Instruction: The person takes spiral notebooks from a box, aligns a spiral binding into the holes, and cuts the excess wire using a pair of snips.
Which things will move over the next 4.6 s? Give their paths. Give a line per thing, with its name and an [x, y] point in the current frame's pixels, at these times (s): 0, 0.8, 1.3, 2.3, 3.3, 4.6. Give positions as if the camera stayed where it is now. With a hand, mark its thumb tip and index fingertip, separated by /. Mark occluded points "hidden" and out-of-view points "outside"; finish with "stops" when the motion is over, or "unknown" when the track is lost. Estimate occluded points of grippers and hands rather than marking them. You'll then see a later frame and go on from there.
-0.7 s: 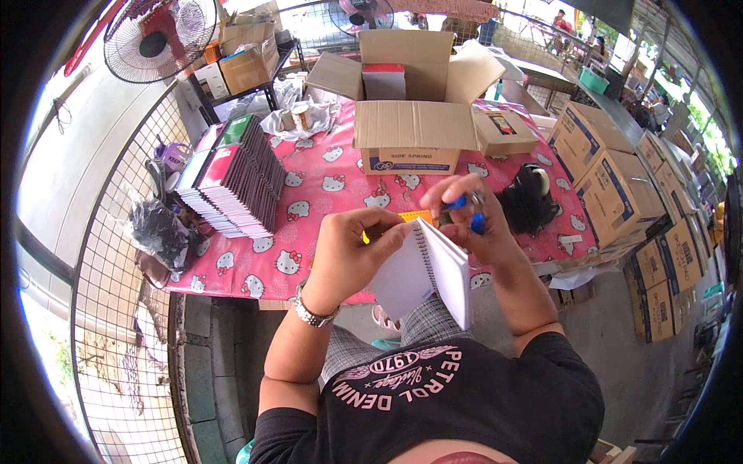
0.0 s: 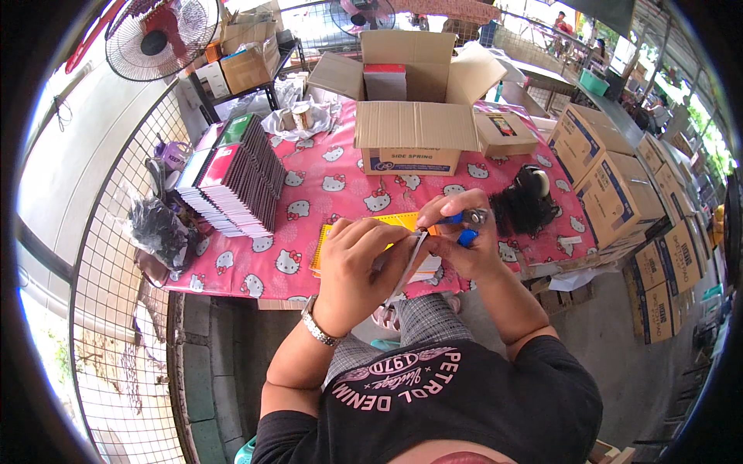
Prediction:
yellow-orange spiral notebook: [406, 264] [407, 255] [402, 237] [422, 244] [462, 226] [435, 231]
blue-handled snips: [467, 224] [453, 219] [472, 257] stops
left hand: [403, 245]/[402, 237] [400, 236]/[397, 229] [377, 201]/[375, 205] [393, 208]/[397, 211] [433, 199]/[429, 191] [422, 190]/[421, 188]
right hand: [427, 246]/[447, 212] [427, 233]/[442, 203] [456, 228]/[473, 205] [410, 209]/[406, 202] [451, 203]/[456, 186] [451, 186]/[440, 193]

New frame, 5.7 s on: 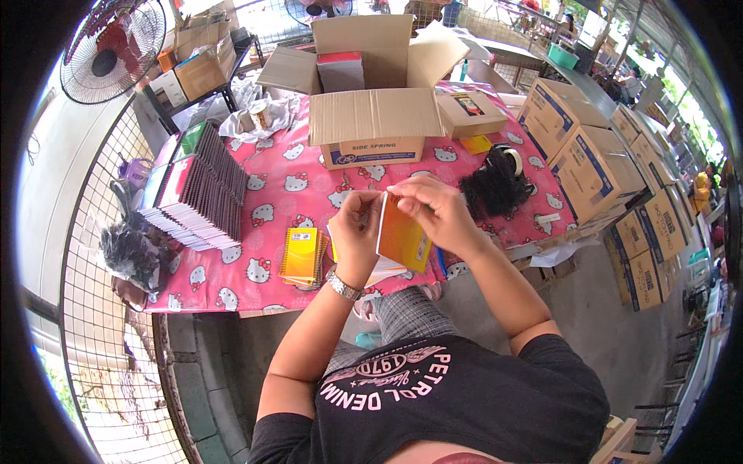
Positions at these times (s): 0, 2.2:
yellow-orange spiral notebook: [403, 234] [424, 210]
left hand: [383, 198]/[379, 197] [402, 200]/[403, 187]
right hand: [396, 217]/[394, 189] [434, 204]/[430, 192]

